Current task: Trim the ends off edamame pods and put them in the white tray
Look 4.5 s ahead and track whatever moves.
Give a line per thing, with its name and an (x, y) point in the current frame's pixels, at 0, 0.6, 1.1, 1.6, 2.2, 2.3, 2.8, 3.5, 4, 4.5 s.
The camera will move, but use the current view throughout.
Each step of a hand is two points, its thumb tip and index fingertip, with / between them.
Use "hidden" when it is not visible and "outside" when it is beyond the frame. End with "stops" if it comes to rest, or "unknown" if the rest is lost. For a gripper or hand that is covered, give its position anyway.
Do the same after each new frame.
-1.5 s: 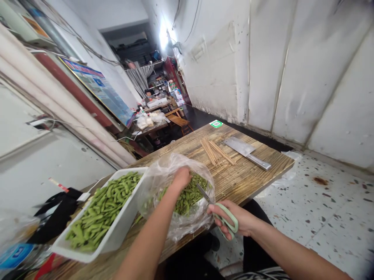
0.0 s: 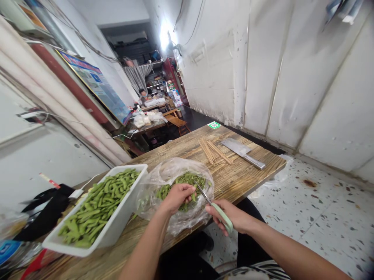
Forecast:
green-handled scissors: (214, 208) (210, 206) (210, 205) (214, 185) (218, 191) (216, 193) (213, 197) stops
handful of edamame pods: (193, 191) (190, 192) (191, 188) (192, 185) (193, 180) (193, 180) (193, 185) (190, 183) (195, 186) hidden
left hand: (198, 188)/(196, 195) (193, 188)/(188, 190) (190, 185)/(185, 189) (189, 174)/(191, 175) (197, 180)/(196, 181) (196, 181)/(195, 184) (197, 185)/(194, 189) (194, 180)/(188, 181) (194, 183)/(192, 183) unknown
right hand: (205, 208)/(214, 218) (200, 207)/(208, 215) (201, 205)/(209, 217) (208, 175)/(207, 185) (209, 190)/(216, 199) (208, 193)/(216, 203) (204, 200)/(212, 206) (206, 196)/(207, 207) (204, 196)/(206, 205) (208, 191)/(208, 202)

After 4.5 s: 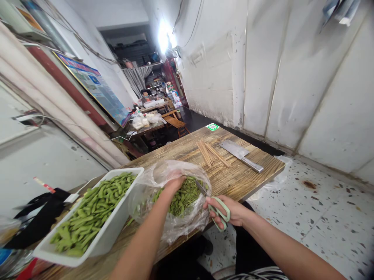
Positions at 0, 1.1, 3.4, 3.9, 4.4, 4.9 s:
green-handled scissors: (212, 201) (208, 206) (211, 188) (213, 200) (214, 204) (207, 203)
right hand: (205, 196)/(204, 208) (198, 207)/(206, 215) (204, 178)/(201, 188) (207, 194)/(206, 204) (207, 201)/(209, 212) (196, 206)/(206, 212)

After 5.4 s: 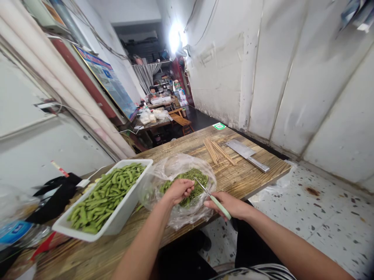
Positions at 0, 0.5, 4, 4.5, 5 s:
green-handled scissors: (213, 199) (214, 196) (219, 191) stops
left hand: (198, 183)/(193, 187) (199, 180)/(197, 179) unknown
right hand: (203, 206)/(214, 207) (204, 200)/(213, 204) (212, 190)/(218, 200) (211, 189)/(217, 198) (209, 192)/(216, 199)

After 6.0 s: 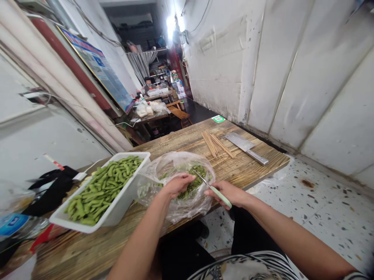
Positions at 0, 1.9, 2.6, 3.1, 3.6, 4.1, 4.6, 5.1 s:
green-handled scissors: (213, 189) (215, 190) (214, 189) (215, 179) (201, 169) (202, 158) (198, 163) (196, 161)
clear plastic bag of edamame: (179, 184) (179, 184) (180, 183) (184, 177) (184, 177) (186, 180) stops
left hand: (198, 177)/(190, 180) (79, 194)/(87, 188) (184, 171)/(188, 165) (188, 149)/(188, 147) (182, 155)/(186, 154) (187, 164)/(188, 163) (184, 159)/(183, 160) (182, 157)/(181, 158)
right hand: (204, 192)/(215, 196) (208, 192)/(216, 199) (207, 188)/(212, 196) (209, 171)/(209, 180) (195, 168)/(197, 175) (199, 151)/(196, 159) (193, 165)/(198, 169) (189, 165)/(195, 167)

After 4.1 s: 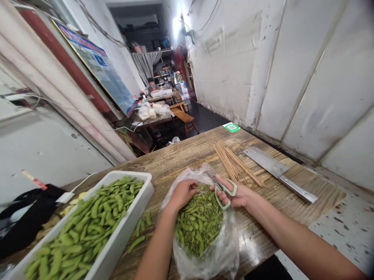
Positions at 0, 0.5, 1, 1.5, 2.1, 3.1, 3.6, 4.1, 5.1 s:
green-handled scissors: (221, 187) (217, 198) (215, 196) (215, 199) (215, 197) (214, 200) (215, 198) (218, 196) (218, 194)
small handful of edamame pods: (196, 187) (194, 189) (190, 192) (194, 193) (190, 192) (190, 192) hidden hidden (189, 189)
left hand: (198, 191)/(199, 188) (196, 188)/(195, 187) (195, 187)/(192, 185) (197, 188)/(194, 188) (195, 189)/(194, 187) (191, 190)/(190, 189) (191, 199)/(193, 194) (195, 191)/(192, 193) (190, 187)/(186, 186)
right hand: (215, 176)/(212, 188) (212, 204)/(217, 206) (207, 206)/(214, 204) (207, 207)/(216, 207) (210, 208)/(209, 203) (208, 210)/(217, 208) (209, 208)/(213, 205) (214, 209)/(216, 204) (212, 207)/(212, 202)

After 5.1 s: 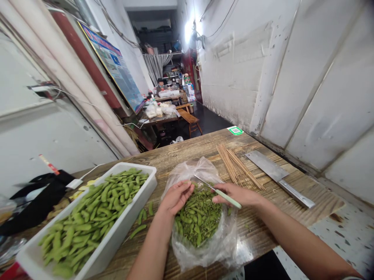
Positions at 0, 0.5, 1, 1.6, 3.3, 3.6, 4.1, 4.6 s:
green-handled scissors: (218, 191) (217, 191) (217, 192) (216, 192) (235, 227) (236, 230) (235, 234) (235, 236)
small handful of edamame pods: (191, 184) (196, 182) (197, 186) (181, 185) (188, 218) (188, 217) (187, 221) (190, 226)
left hand: (192, 183)/(188, 182) (196, 184)/(190, 184) (199, 183)/(197, 185) (185, 183)/(184, 180) (209, 215)/(205, 211) (208, 213)/(204, 211) (208, 213)/(203, 215) (210, 216)/(203, 219)
right hand: (212, 201)/(212, 198) (210, 200)/(212, 199) (211, 202)/(210, 198) (210, 200)/(214, 200) (231, 249)/(233, 237) (232, 249)/(232, 243) (230, 248)/(225, 240) (227, 252)/(230, 246)

